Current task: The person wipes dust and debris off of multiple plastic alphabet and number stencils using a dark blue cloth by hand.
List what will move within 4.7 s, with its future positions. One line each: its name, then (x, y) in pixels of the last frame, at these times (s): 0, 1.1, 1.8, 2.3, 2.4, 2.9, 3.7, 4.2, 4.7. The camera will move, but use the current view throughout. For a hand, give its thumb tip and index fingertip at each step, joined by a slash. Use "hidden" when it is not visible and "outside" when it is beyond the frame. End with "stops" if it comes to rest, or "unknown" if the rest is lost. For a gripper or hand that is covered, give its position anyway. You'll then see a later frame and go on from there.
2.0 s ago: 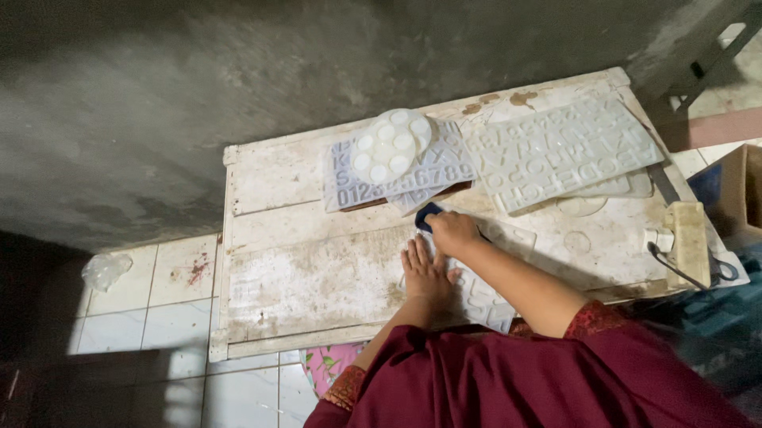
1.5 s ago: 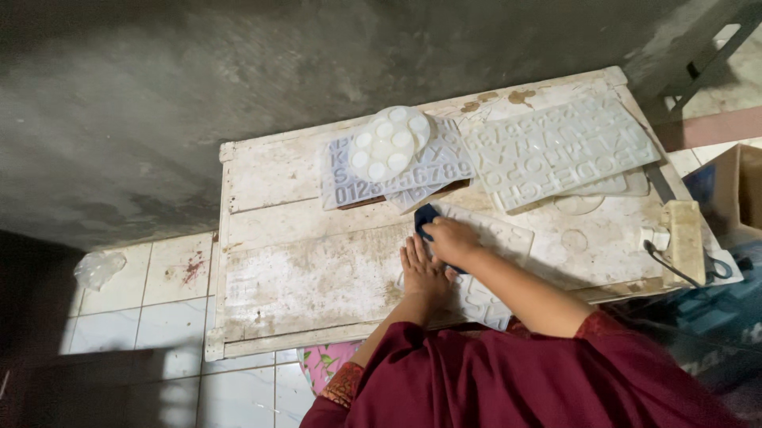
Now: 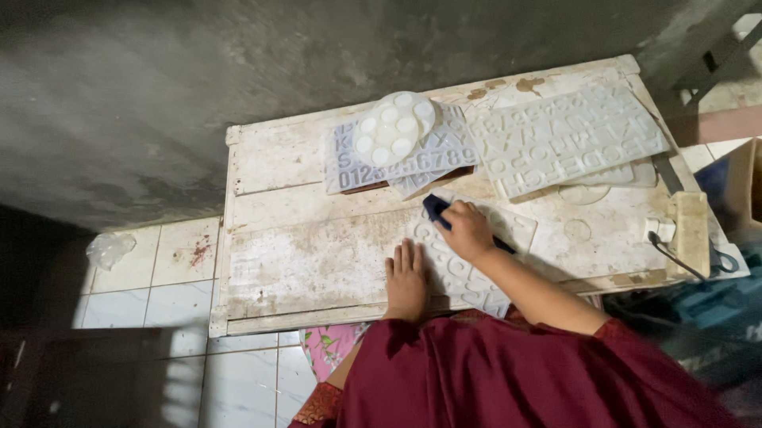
dark blue cloth: (441, 212) (428, 223) (481, 223) (542, 263) (552, 265) (517, 256) (456, 212) (463, 236) (445, 217)
small translucent alphabet stencil: (476, 254) (476, 254) (471, 249) (496, 251) (502, 246) (487, 253) (474, 252) stops
left hand: (421, 272)/(419, 245) (424, 266)/(420, 244) (435, 243)/(414, 233) (471, 253)/(490, 245) (470, 244)/(481, 231) (431, 214)/(429, 205) (453, 262)/(445, 239) (460, 272)/(446, 238) (456, 268)/(447, 238)
right hand: (437, 225)/(443, 220) (433, 242)/(435, 241) (477, 246)/(483, 235) (515, 239)/(528, 223) (527, 249)/(541, 249) (508, 228)/(516, 232) (442, 238)/(445, 217) (445, 209)/(448, 202) (452, 227)/(450, 230)

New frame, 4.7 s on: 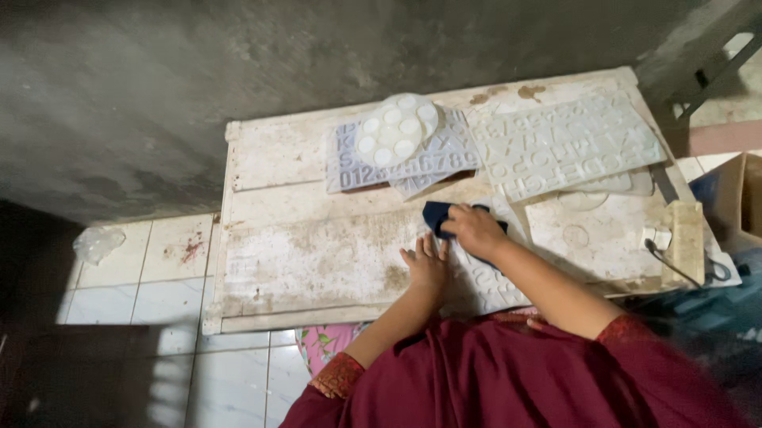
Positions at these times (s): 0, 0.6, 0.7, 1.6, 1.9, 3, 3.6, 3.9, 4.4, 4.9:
dark blue cloth: (445, 220) (437, 213) (436, 215) (432, 224) (444, 224) (444, 237) (441, 232) (443, 240) (462, 233) (463, 240)
left hand: (455, 271)/(446, 241) (451, 277)/(440, 248) (452, 276)/(439, 250) (453, 276)/(437, 252) (454, 276)/(445, 241) (449, 293)/(441, 263) (452, 293)/(442, 259) (449, 293)/(442, 260) (436, 269)/(439, 249) (439, 269)/(433, 248)
right hand: (452, 230)/(450, 233) (430, 223)/(428, 221) (432, 225)/(431, 225) (428, 243)/(423, 236) (443, 230)/(437, 220) (441, 259)/(437, 253) (438, 246)/(436, 247) (443, 256)/(440, 256) (457, 244)/(451, 237) (456, 245)/(456, 251)

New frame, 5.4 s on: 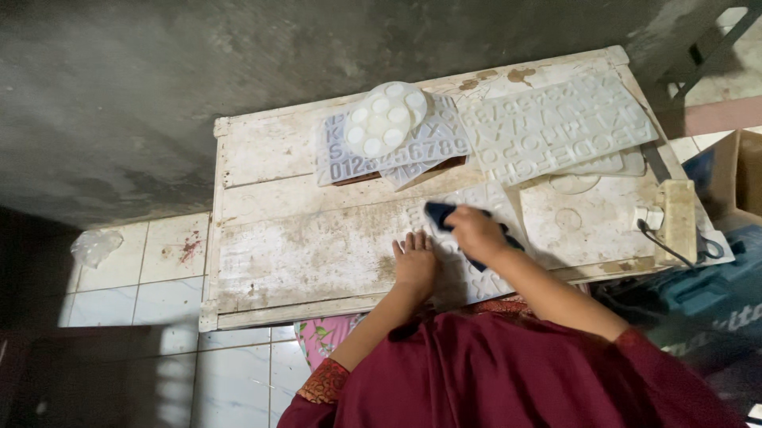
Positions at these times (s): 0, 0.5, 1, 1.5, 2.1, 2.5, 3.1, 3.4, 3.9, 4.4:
dark blue cloth: (457, 222) (475, 222) (468, 226) (481, 222) (477, 225) (478, 225) (479, 232) (489, 231) (493, 232) (503, 240)
left hand: (432, 259)/(428, 239) (436, 227)/(405, 220) (421, 233)/(414, 202) (451, 250)/(427, 212) (446, 252)/(426, 211) (446, 252)/(426, 210) (446, 253)/(436, 212) (447, 251)/(436, 213) (452, 252)/(433, 203) (459, 251)/(435, 200)
right hand: (453, 228)/(447, 224) (466, 222)/(470, 212) (477, 217)/(465, 195) (443, 216)/(444, 220) (450, 211)/(438, 206) (443, 212)/(439, 206) (475, 201)/(476, 187) (450, 214)/(449, 212) (449, 209)/(452, 214) (462, 210)/(462, 217)

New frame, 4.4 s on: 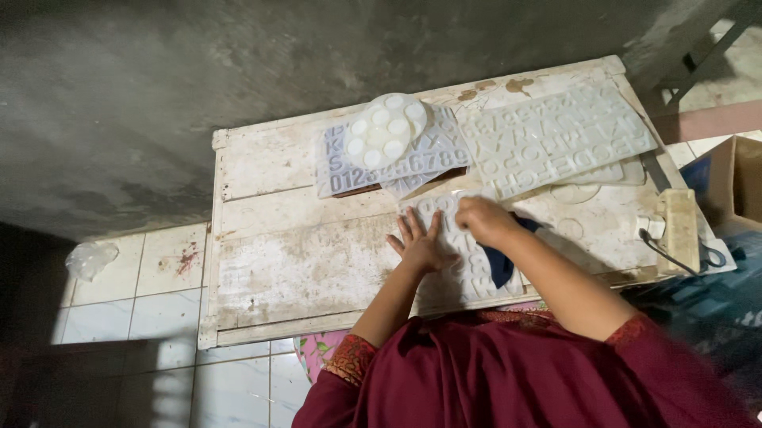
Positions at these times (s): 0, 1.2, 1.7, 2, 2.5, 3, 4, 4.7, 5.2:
dark blue cloth: (505, 250) (491, 254) (503, 255) (500, 254) (501, 259) (494, 254) (507, 241) (504, 238) (510, 230)
small translucent alphabet stencil: (458, 250) (458, 250) (458, 250) (458, 250) (454, 252) (439, 248) stops
left hand: (462, 262)/(437, 211) (460, 257)/(436, 210) (462, 259)/(437, 211) (465, 264)/(447, 216) (415, 231)/(402, 215) (458, 254)/(454, 224) (460, 256)/(439, 220) stops
right hand: (463, 220)/(464, 227) (461, 223)/(461, 224) (495, 219)/(498, 208) (484, 218)/(481, 211) (493, 230)/(493, 219) (477, 217)/(469, 207) (466, 240)/(464, 236) (461, 253)/(460, 230) (466, 225)/(467, 232)

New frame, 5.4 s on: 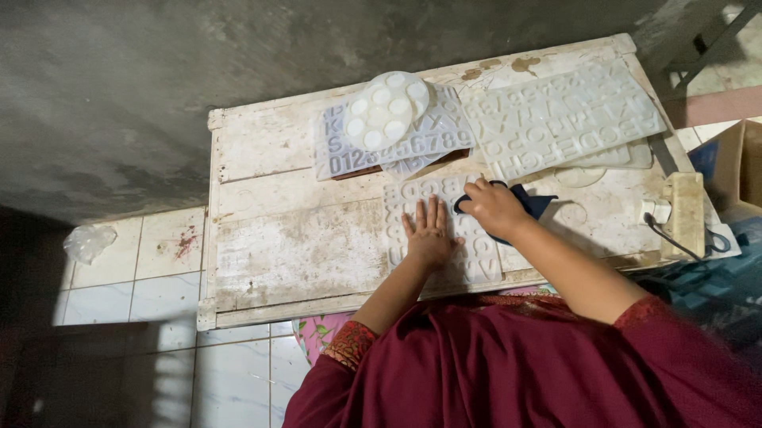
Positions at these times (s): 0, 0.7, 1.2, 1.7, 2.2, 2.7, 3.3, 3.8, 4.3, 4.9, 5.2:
dark blue cloth: (514, 208) (511, 211) (497, 236) (520, 218) (517, 233) (520, 222) (515, 234) (521, 241) stops
left hand: (463, 239)/(440, 203) (460, 239)/(439, 203) (460, 238)/(440, 202) (460, 239)/(462, 209) (459, 237)/(460, 209) (459, 238)/(461, 209) (461, 238)/(460, 209) (473, 248)/(463, 208) (473, 252)/(461, 207) stops
right hand: (465, 200)/(477, 211) (461, 207)/(459, 207) (468, 218)/(474, 218) (478, 203)/(474, 203) (487, 217)/(486, 215) (485, 207)/(477, 204) (489, 219)/(485, 213) (491, 235)/(490, 230) (483, 236)/(482, 238) (490, 230)/(492, 226) (483, 234)/(481, 232)

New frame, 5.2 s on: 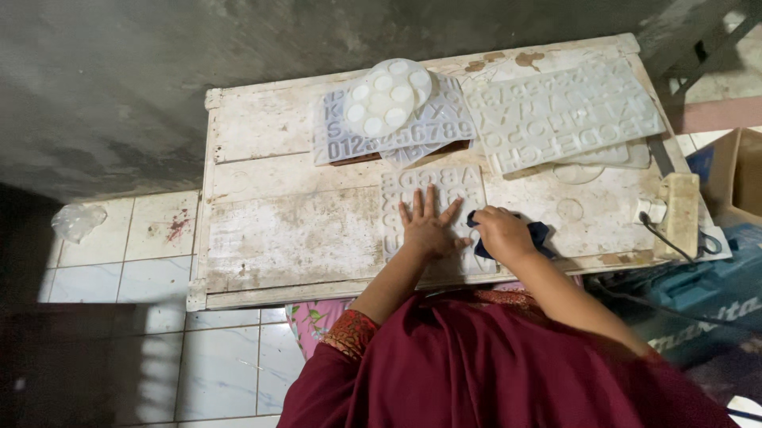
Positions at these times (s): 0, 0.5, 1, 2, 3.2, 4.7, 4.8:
dark blue cloth: (517, 235) (518, 235) (530, 220) (512, 226) (508, 230) (515, 222) (514, 222)
left hand: (466, 243)/(460, 198) (471, 242)/(459, 197) (468, 243)/(460, 198) (458, 246)/(438, 191) stops
right hand: (479, 226)/(477, 224) (477, 224)/(473, 218) (486, 218)/(485, 222) (463, 209)/(463, 206) (463, 222)/(454, 222) (463, 216)/(456, 220) (461, 211)/(454, 216)

